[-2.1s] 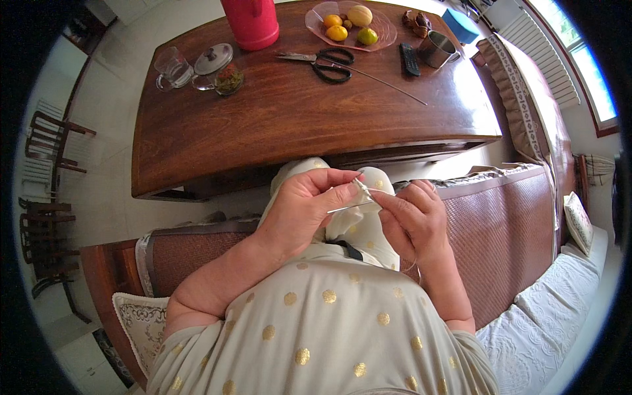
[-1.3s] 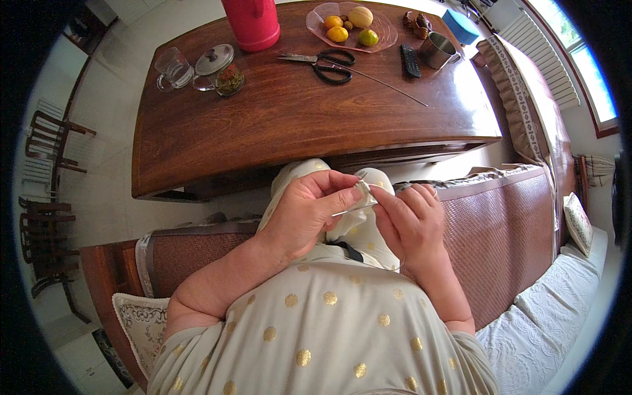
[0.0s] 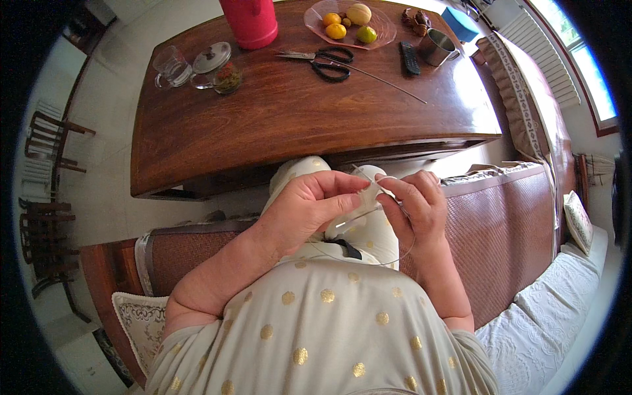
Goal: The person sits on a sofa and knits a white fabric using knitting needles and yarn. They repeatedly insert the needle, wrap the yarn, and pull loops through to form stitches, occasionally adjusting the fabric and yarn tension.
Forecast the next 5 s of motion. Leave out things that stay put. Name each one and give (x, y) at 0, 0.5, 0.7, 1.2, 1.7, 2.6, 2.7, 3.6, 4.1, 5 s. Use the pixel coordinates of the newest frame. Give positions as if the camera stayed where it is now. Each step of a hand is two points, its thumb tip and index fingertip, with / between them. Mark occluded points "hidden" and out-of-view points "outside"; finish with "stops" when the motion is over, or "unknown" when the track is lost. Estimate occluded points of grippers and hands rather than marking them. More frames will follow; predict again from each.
white knitted fabric with yarn: (368, 196) (363, 196) (361, 195) (372, 195) (359, 187) stops
circular metal knitting needle: (381, 190) (372, 192) (370, 191) (379, 193) (370, 182) (375, 188) (376, 188) (372, 189) (372, 191) (373, 196)
left hand: (358, 195)/(369, 190) (352, 188)/(358, 177) (350, 186)/(353, 176) (360, 194)/(363, 185) (346, 182)/(351, 171) (348, 182)/(354, 176) (348, 186)/(352, 177) (349, 186)/(354, 178) (350, 185)/(357, 182) (352, 180)/(355, 171)
right hand: (382, 196)/(381, 181) (385, 210)/(376, 189) (385, 210)/(376, 188) (351, 212)/(357, 166) (384, 199)/(375, 184) (390, 204)/(381, 189) (392, 202)/(382, 185) (392, 208)/(374, 183) (393, 215)/(372, 186) (380, 211)/(372, 181)

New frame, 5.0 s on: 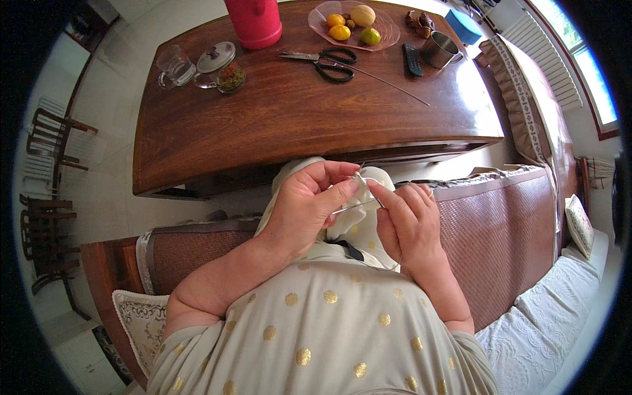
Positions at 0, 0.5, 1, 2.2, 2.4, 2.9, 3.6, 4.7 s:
white knitted fabric with yarn: (362, 192) (363, 191) (379, 192) (369, 198) stops
left hand: (353, 181)/(356, 171) (353, 184)/(354, 177) (363, 196)/(368, 186) (361, 191)/(368, 188) (361, 189)/(363, 184) (356, 191)/(359, 187) (358, 192)/(366, 193) (353, 190)/(356, 187)
right hand: (381, 212)/(373, 182) (383, 212)/(375, 182) (356, 214)/(362, 166) (380, 201)/(383, 185) (375, 202)/(379, 182) (377, 209)/(381, 179) (383, 203)/(384, 185) (389, 205)/(382, 190)

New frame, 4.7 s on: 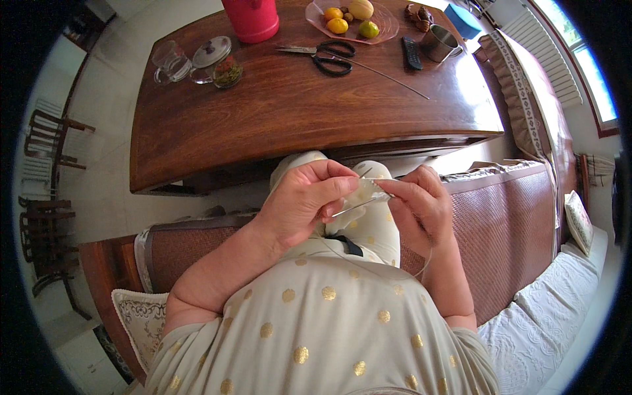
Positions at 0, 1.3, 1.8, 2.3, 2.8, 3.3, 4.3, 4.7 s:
white knitted fabric with yarn: (366, 191) (371, 200) (364, 186) (368, 194) (366, 192) (374, 198) (370, 260) (360, 259)
circular metal knitting needle: (378, 188) (380, 197) (377, 189) (380, 189) (377, 188) (385, 187) (380, 254) (369, 261)
left hand: (352, 185)/(355, 182) (361, 188)/(366, 198) (351, 177)/(358, 184) (345, 185)/(358, 185) (351, 180)/(355, 176) (361, 202)/(371, 193) (354, 265)/(368, 258) (343, 263)/(358, 257)
right hand: (388, 200)/(382, 185) (357, 218)/(371, 160) (369, 205)/(375, 166) (396, 194)/(384, 187) (391, 204)/(385, 190) (384, 201)/(389, 182) (381, 264)/(386, 258) (384, 274)/(375, 259)

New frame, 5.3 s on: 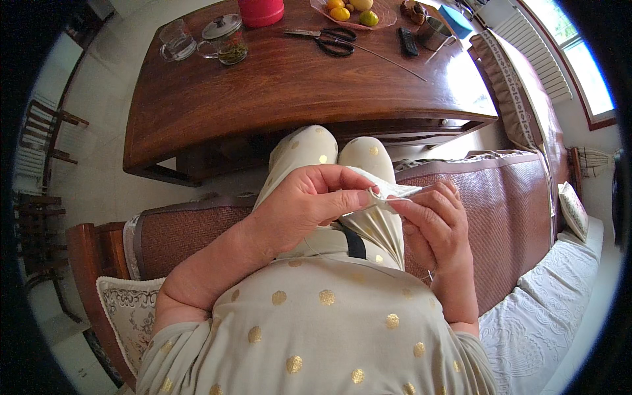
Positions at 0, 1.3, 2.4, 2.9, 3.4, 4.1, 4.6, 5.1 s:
white knitted fabric with yarn: (377, 199) (373, 190) (378, 187) (378, 186) (378, 186) (382, 186) (396, 148) (409, 125)
circular metal knitting needle: (386, 202) (380, 190) (390, 188) (384, 182) (388, 188) (392, 184) (407, 148) (416, 123)
left hand: (368, 200)/(378, 194) (353, 181)/(360, 185) (357, 186)/(369, 182) (363, 183)/(373, 185) (361, 185)/(369, 177) (367, 173)/(374, 184) (381, 132)/(387, 139) (399, 113)/(399, 113)
right hand: (400, 220)/(394, 199) (383, 207)/(386, 184) (409, 206)/(400, 186) (399, 203)/(393, 181) (403, 209)/(398, 185) (377, 200)/(386, 155) (407, 165)/(409, 142) (424, 138)/(420, 118)

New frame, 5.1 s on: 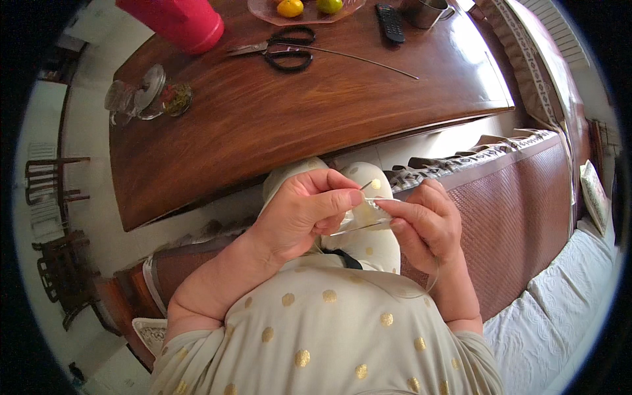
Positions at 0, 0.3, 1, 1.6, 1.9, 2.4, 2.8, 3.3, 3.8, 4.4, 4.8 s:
white knitted fabric with yarn: (366, 211) (373, 206) (345, 250) (335, 264) (332, 263) (338, 254) (347, 253) (346, 257) (336, 252) (337, 247) (345, 245)
circular metal knitting needle: (376, 206) (385, 203) (356, 250) (346, 267) (343, 265) (349, 251) (358, 250) (355, 254) (347, 251) (348, 246) (352, 237)
left hand: (352, 196)/(354, 191) (363, 188)/(360, 188) (323, 252)/(338, 244) (321, 254)/(332, 262) (320, 246)/(325, 251) (318, 248)/(329, 242) (324, 254)/(339, 246) (331, 252)/(342, 252) (317, 239)/(329, 242) (316, 233)/(317, 226) (326, 242)/(327, 234)
right hand: (390, 223)/(381, 201) (396, 219)/(392, 199) (377, 264)/(367, 251) (326, 281)/(343, 246) (333, 277)/(338, 251) (367, 267)/(358, 254) (371, 264)/(368, 252) (357, 270)/(363, 253) (351, 267)/(351, 250) (370, 267)/(355, 249) (361, 252)/(357, 240)

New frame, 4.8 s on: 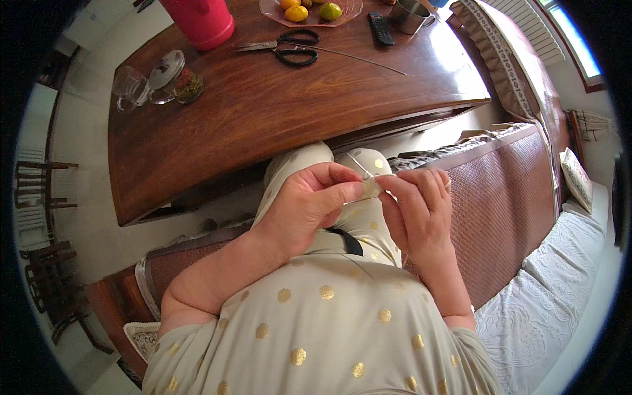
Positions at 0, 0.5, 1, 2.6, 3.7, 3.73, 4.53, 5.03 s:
white knitted fabric with yarn: (369, 188) (370, 185) (365, 182) (360, 182) (364, 184) (364, 184) (368, 179) (362, 173)
left hand: (354, 186)/(353, 180) (361, 185)/(362, 180) (352, 180)/(356, 171) (352, 178)/(354, 169) (354, 177)/(362, 164) (354, 176)/(362, 163) (353, 177)/(355, 166) (352, 164)/(357, 153)
right hand: (382, 196)/(381, 178) (365, 214)/(372, 166) (378, 190)/(377, 175) (363, 194)/(371, 160) (392, 204)/(381, 179) (392, 204)/(382, 179) (349, 194)/(360, 139) (389, 185)/(379, 166)

